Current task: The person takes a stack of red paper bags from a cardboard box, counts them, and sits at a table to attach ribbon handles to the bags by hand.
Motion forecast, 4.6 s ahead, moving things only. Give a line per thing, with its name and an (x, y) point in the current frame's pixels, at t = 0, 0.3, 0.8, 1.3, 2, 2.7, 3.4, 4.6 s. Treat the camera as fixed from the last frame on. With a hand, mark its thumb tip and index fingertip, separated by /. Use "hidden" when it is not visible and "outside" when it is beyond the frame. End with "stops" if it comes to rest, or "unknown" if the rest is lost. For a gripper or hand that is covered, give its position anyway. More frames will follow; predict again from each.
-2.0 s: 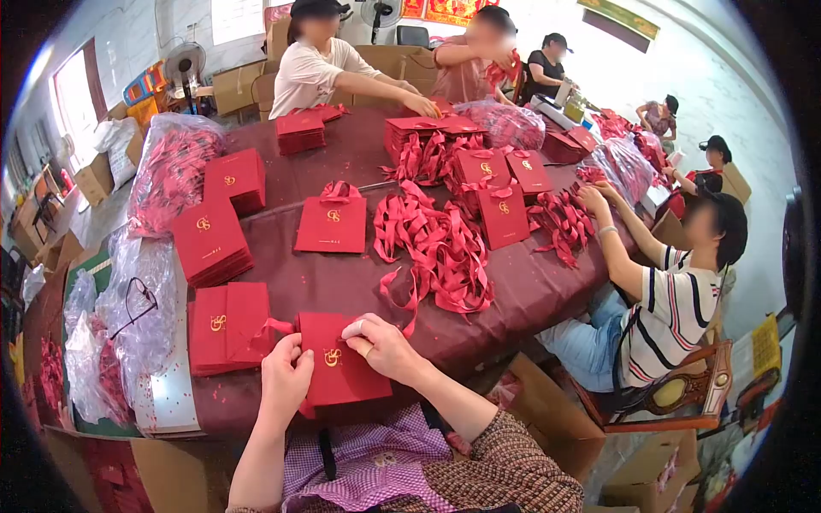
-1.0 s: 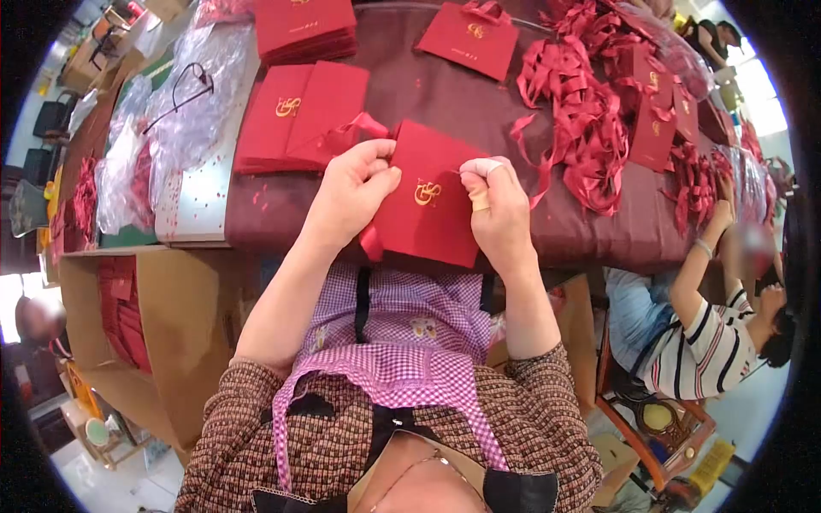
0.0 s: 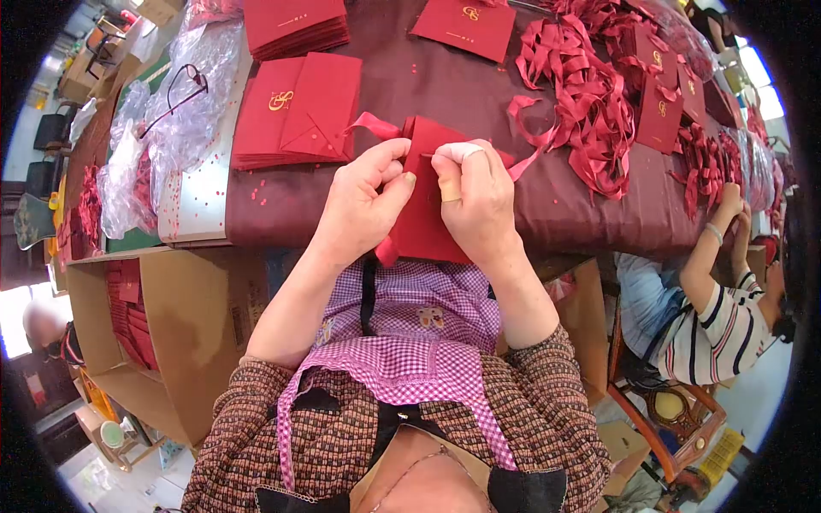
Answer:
red paper bag with gold logo: (428, 192) (427, 195) (426, 204) (443, 214) (437, 235) (456, 221) (464, 236) (443, 144)
red satin ribbon: (523, 164) (519, 161) (520, 166) (541, 169) (556, 165) (492, 178) (489, 203) (462, 109)
left hand: (406, 181)/(408, 149) (407, 182)/(409, 150) (408, 188)/(415, 153) (413, 191)/(428, 167) (409, 197)/(410, 186) (399, 220)/(383, 139) (408, 203)/(402, 191) (393, 167)/(396, 159)
right hand: (437, 160)/(449, 158) (436, 164)/(447, 163) (431, 171)/(441, 167) (453, 183)/(458, 178) (441, 201)/(432, 167) (495, 145)/(498, 141) (474, 150)/(473, 147) (536, 186)/(535, 176)

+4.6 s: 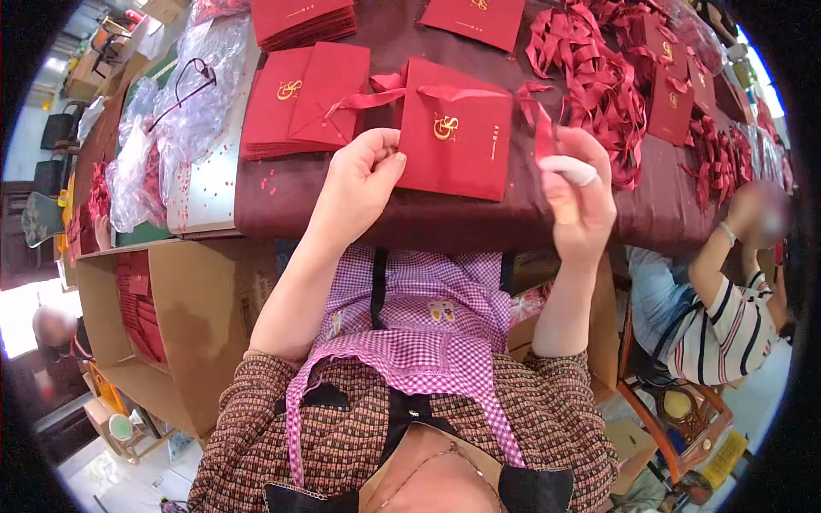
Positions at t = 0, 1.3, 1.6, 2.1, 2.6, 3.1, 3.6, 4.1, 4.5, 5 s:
red paper bag with gold logo: (454, 131) (468, 126) (468, 136) (465, 138) (463, 133) (475, 133) (469, 130) (464, 150) stops
red satin ribbon: (472, 94) (466, 115) (466, 119) (465, 119) (461, 113) (473, 115) (469, 114) (461, 132) stops
left hand: (404, 153)/(406, 146) (413, 177)/(420, 159) (415, 180)/(424, 162) (412, 179)/(418, 159) (409, 173)/(414, 155) (411, 166)/(420, 158) (414, 172)/(416, 154) (416, 180)/(421, 163) (419, 187)/(423, 171) (417, 187)/(419, 173)
right hand: (549, 172)/(547, 162) (441, 176)/(454, 177) (447, 182)/(459, 183) (438, 179)/(450, 181) (437, 178)/(448, 177) (438, 180)/(451, 177) (443, 172)/(456, 175) (451, 190)/(462, 191) (452, 190)/(461, 190) (440, 191)/(454, 191)

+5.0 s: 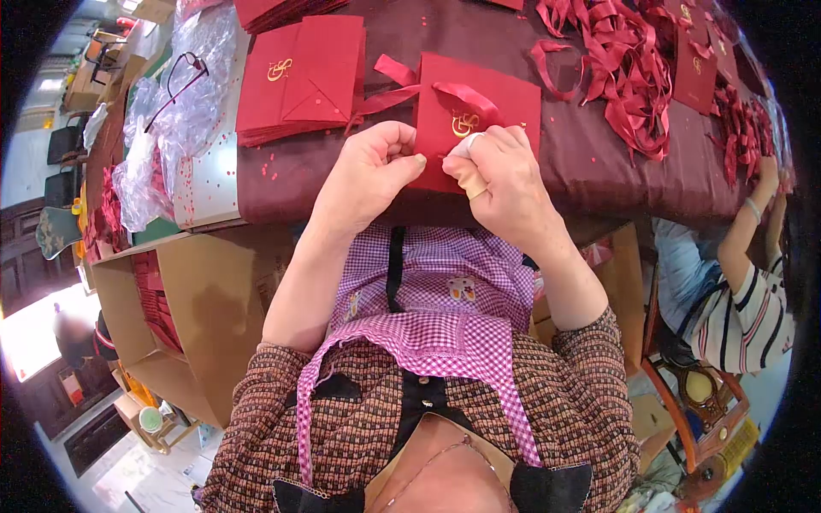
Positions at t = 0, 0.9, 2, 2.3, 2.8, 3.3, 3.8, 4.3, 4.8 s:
red paper bag with gold logo: (475, 118) (486, 111) (483, 114) (481, 112) (480, 143) (482, 138) (489, 129) (491, 122) (479, 135)
red satin ribbon: (467, 99) (476, 100) (475, 100) (476, 95) (483, 107) (483, 107) (483, 105) (481, 100) (488, 107)
left hand: (425, 161)/(427, 146) (433, 163)/(433, 151) (432, 167)/(437, 147) (435, 166)/(439, 146) (432, 164)/(437, 152) (433, 162)/(438, 151) (438, 165)/(442, 150) (436, 161)/(437, 148) (422, 136)/(431, 121)
right hand: (450, 164)/(466, 164) (451, 159)/(466, 162) (451, 164)/(464, 160) (458, 158)/(473, 156) (491, 158)/(493, 141) (478, 168)/(483, 160) (461, 163)/(473, 160) (461, 157)/(472, 155) (477, 176)/(487, 172)

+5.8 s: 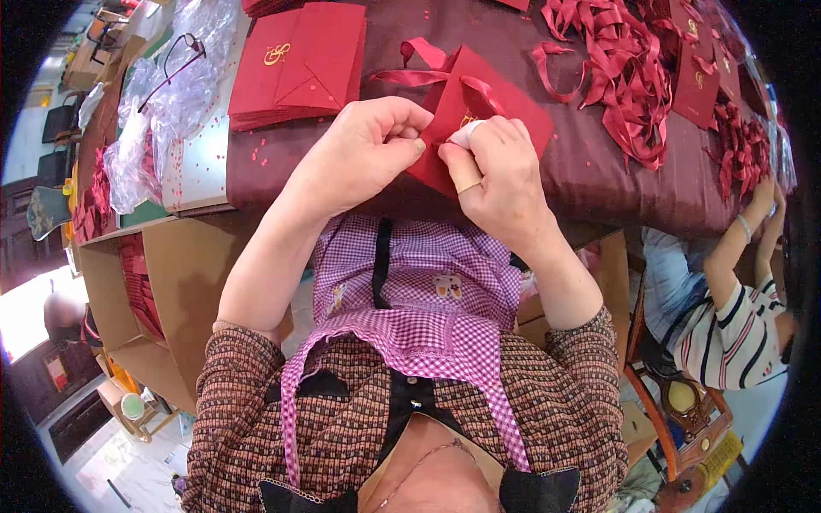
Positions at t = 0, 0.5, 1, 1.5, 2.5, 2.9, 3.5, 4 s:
red satin ribbon: (481, 92) (476, 94) (481, 97) (478, 97) (469, 95) (463, 105) (463, 101) (472, 100)
left hand: (422, 144)/(437, 130) (422, 153)/(434, 136) (413, 153)/(422, 131) (419, 157)/(425, 133) (426, 158)/(434, 141) (415, 167)/(419, 145) (421, 166)/(426, 147) (421, 163)/(431, 142)
right hand: (444, 151)/(462, 151) (447, 159)/(459, 152) (453, 158)/(464, 154) (447, 156)/(460, 153) (448, 160)/(458, 159) (447, 159)/(458, 159) (442, 165)/(453, 162) (458, 166)/(462, 146)

